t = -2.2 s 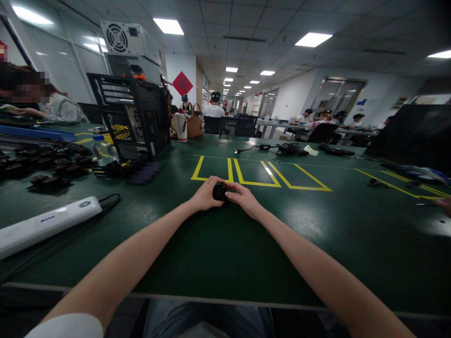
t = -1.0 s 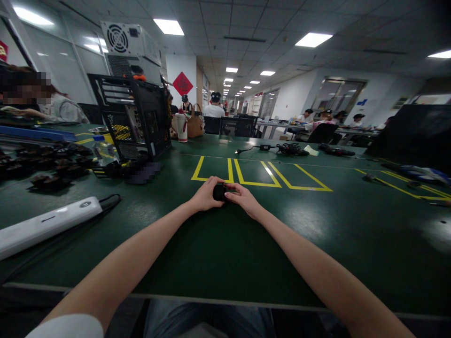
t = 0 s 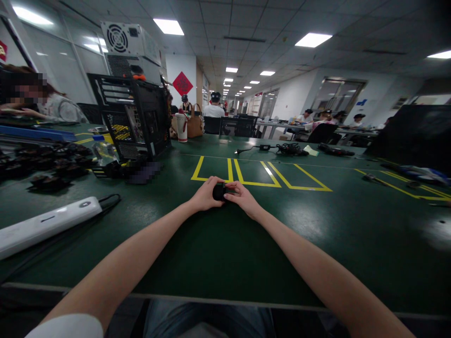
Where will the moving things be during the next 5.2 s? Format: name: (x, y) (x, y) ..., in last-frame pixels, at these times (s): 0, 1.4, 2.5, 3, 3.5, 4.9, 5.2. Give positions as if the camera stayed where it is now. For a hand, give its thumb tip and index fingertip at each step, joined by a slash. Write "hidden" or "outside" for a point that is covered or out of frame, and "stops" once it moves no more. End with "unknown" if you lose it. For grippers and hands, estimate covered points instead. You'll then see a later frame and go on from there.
small black plastic part: (219, 192) (219, 191) (136, 284) (105, 280) (90, 239) (222, 194) (221, 193)
left hand: (223, 202)/(225, 184) (222, 202)/(223, 183) (131, 303)/(158, 253) (102, 291)/(119, 261) (97, 240)/(107, 223) (226, 204)/(228, 185) (225, 203)/(229, 185)
right hand: (227, 196)/(227, 187) (225, 201)/(225, 189) (134, 318)/(150, 260) (97, 304)/(123, 261) (221, 274)/(215, 253) (229, 196)/(227, 187) (228, 199)/(227, 188)

